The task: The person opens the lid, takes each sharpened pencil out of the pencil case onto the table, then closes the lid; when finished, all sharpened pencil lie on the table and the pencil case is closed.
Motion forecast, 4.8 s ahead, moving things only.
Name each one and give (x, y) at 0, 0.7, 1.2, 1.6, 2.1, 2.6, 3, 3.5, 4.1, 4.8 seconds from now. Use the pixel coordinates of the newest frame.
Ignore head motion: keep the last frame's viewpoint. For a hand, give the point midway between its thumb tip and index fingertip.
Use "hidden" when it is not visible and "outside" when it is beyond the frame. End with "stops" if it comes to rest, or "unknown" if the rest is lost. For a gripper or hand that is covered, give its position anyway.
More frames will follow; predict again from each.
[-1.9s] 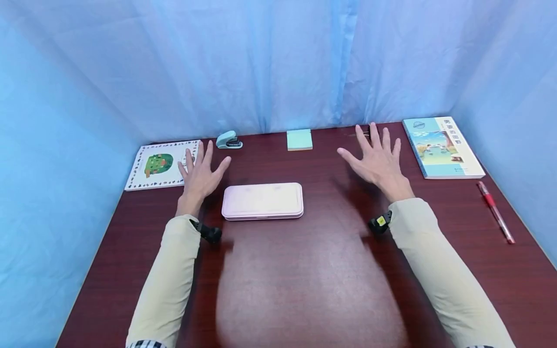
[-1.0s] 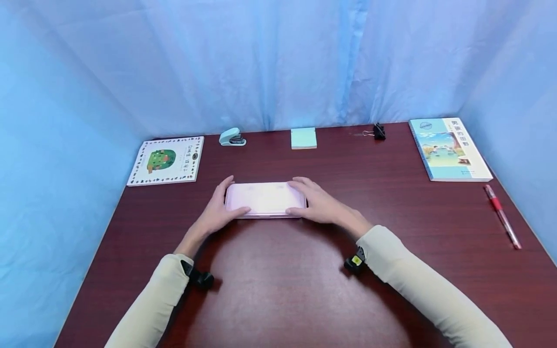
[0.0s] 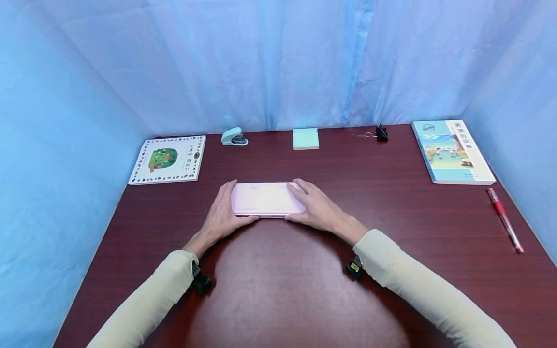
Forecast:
pink pencil case: (268, 199) (269, 199) (268, 198) (267, 196) (268, 184) stops
red pencil with white end: hidden hidden hidden (269, 191) (269, 191) (269, 191) (269, 191) (269, 191) (305, 180) (354, 179)
right hand: (292, 199) (292, 199) (292, 199) (294, 176) (308, 160) (300, 167) (292, 188) (288, 191) (323, 180) (374, 180)

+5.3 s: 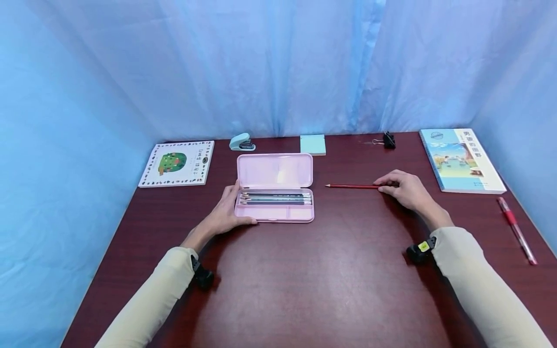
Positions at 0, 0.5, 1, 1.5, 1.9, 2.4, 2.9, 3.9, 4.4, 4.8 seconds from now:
light green pencil: (276, 199) (276, 199) (276, 199) (278, 199) (297, 190) (355, 189) (366, 197) stops
right hand: (381, 185) (346, 177) (297, 195) (297, 196) (315, 191) (374, 190) (384, 196) (378, 192) (320, 192) (296, 201)

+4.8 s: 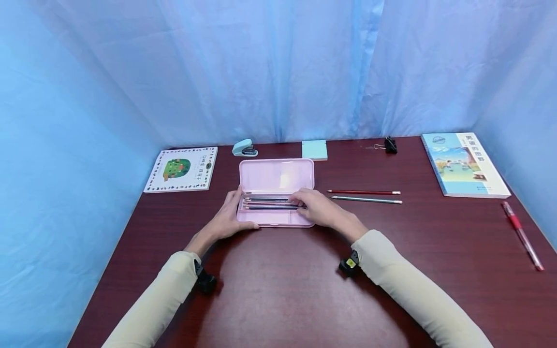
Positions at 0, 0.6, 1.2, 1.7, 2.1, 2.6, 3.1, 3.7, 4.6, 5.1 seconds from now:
dark blue pencil with white end: (278, 208) (279, 208) (335, 196) (367, 208) (368, 207) (368, 207) (362, 209) stops
pink striped pencil with black end: hidden hidden (278, 205) (278, 205) (278, 205) (278, 205) (278, 205) (278, 205) (277, 204) (297, 193)
right hand: (298, 205) (298, 206) (349, 197) (387, 208) (388, 206) (385, 204) (343, 191) (296, 199) (296, 201) (318, 193)

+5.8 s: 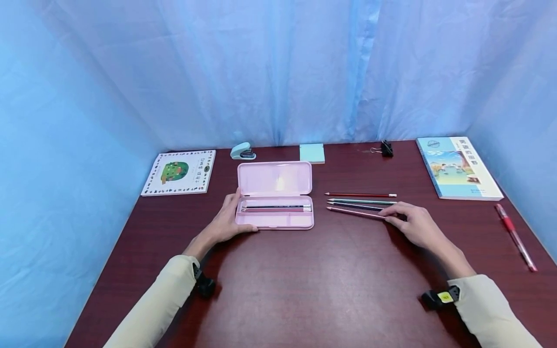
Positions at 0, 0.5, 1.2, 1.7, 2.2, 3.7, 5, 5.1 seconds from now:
pink-red pencil with white end: (276, 211) (276, 211) (276, 211) (276, 211) (276, 210) (354, 211) (366, 220) (368, 221)
right hand: (385, 215) (390, 215) (369, 203) (308, 203) (297, 209) (375, 213) (367, 209) (354, 205)

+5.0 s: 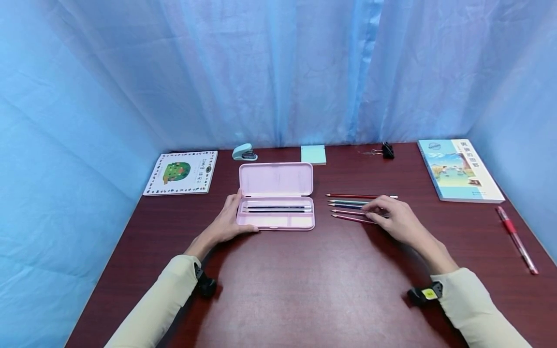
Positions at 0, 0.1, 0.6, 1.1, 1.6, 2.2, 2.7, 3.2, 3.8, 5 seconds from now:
dark pencil with white end: (278, 208) (278, 208) (278, 208) (278, 210) (282, 205) (338, 203) (373, 230) (371, 230) (389, 234) (389, 234)
black pencil with white end: (278, 212) (278, 212) (278, 212) (278, 212) (278, 212) (278, 212) (278, 212) (278, 212) (278, 212) (291, 200)
right hand: (368, 211) (354, 206) (300, 205) (295, 208) (296, 204) (360, 206) (395, 233) (390, 231) (327, 208) (310, 200)

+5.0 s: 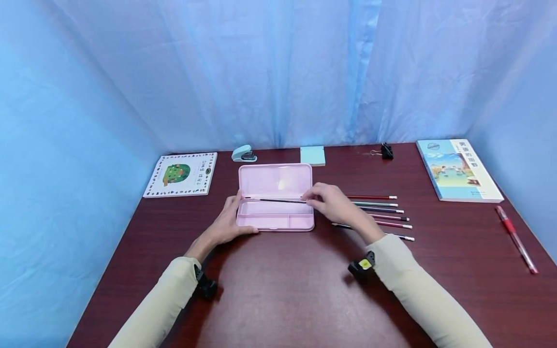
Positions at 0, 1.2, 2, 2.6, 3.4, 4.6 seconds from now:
black pencil with white end: (291, 201) (373, 241) stops
blue pencil: hidden hidden hidden hidden (292, 210) (375, 253)
right hand: (309, 201) (394, 242) (321, 210) (292, 211) (310, 209) (394, 253)

